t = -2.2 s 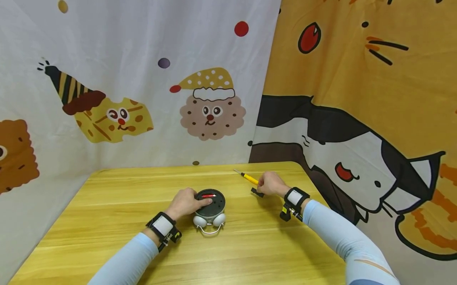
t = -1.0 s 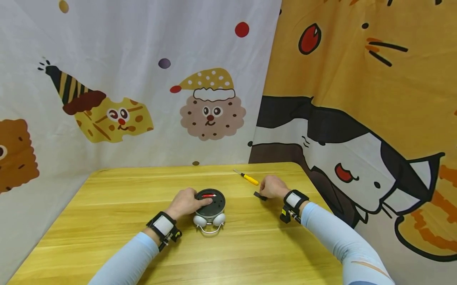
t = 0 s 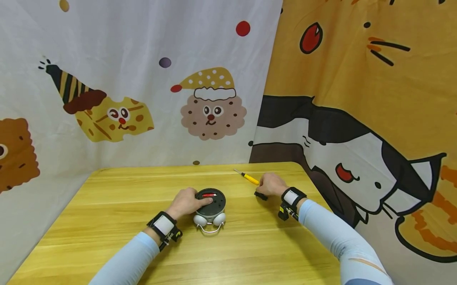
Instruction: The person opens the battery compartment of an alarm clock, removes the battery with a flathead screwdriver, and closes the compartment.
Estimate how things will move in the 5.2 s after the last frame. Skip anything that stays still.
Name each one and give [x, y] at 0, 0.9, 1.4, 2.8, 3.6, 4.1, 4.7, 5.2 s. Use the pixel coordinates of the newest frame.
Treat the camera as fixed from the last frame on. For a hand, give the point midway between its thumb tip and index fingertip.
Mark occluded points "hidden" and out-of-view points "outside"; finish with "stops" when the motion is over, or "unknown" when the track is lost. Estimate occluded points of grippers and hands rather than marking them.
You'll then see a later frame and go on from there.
yellow-handled flathead screwdriver: [248, 177] [248, 177] [247, 176] [247, 176] [248, 171] [247, 162] stops
right hand: [262, 192] [254, 180] [253, 181] [254, 181] [254, 173] [253, 164] [250, 162] [249, 161]

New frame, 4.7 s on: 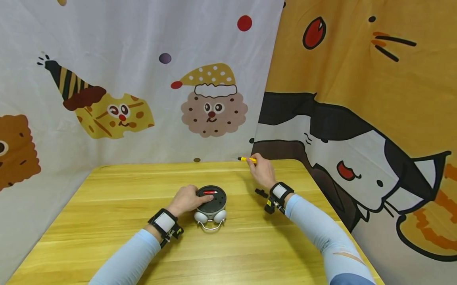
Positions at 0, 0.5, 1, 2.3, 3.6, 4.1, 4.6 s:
yellow-handled flathead screwdriver: [246, 159] [245, 160] [249, 162] [249, 166] [233, 174] [229, 177] [226, 179]
right hand: [251, 160] [250, 158] [257, 154] [252, 153] [235, 163] [230, 168] [226, 170]

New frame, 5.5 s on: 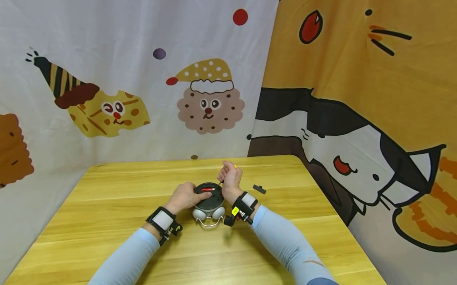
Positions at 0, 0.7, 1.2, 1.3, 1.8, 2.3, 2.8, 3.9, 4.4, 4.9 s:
yellow-handled flathead screwdriver: [226, 177] [228, 177] [228, 178] [228, 178] [228, 178] [228, 178] [229, 176] [237, 174] [246, 170] [258, 169]
right hand: [228, 168] [232, 168] [234, 167] [234, 167] [234, 167] [236, 167] [236, 165] [243, 162] [249, 158] [257, 158]

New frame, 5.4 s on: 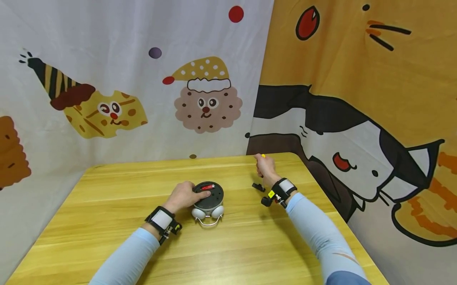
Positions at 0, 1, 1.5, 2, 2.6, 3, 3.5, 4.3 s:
yellow-handled flathead screwdriver: [263, 169] [269, 172] [270, 175] [268, 176] [268, 178] stops
right hand: [259, 159] [265, 163] [268, 166] [266, 170] [266, 172] stops

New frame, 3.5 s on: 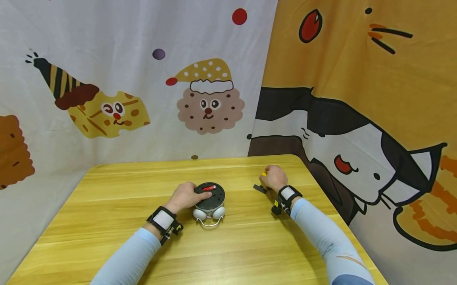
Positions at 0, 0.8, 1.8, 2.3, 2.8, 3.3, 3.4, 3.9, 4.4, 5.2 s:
red battery: [209, 188] [209, 188] [209, 188] [209, 188] [209, 188] [210, 189] [210, 189] [209, 189] [210, 187] [215, 180]
right hand: [265, 173] [264, 174] [227, 176] [217, 186] [215, 189] [214, 189] [214, 189] [215, 189] [214, 187] [220, 179]

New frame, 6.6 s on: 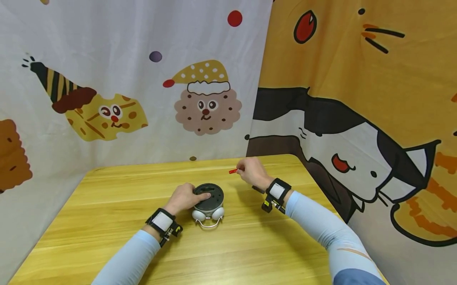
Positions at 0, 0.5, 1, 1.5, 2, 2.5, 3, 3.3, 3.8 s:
red battery: [234, 171] [237, 172] [241, 173] [244, 176] [245, 177] stops
right hand: [239, 171] [241, 172] [245, 173] [248, 175] [250, 175] [251, 176] stops

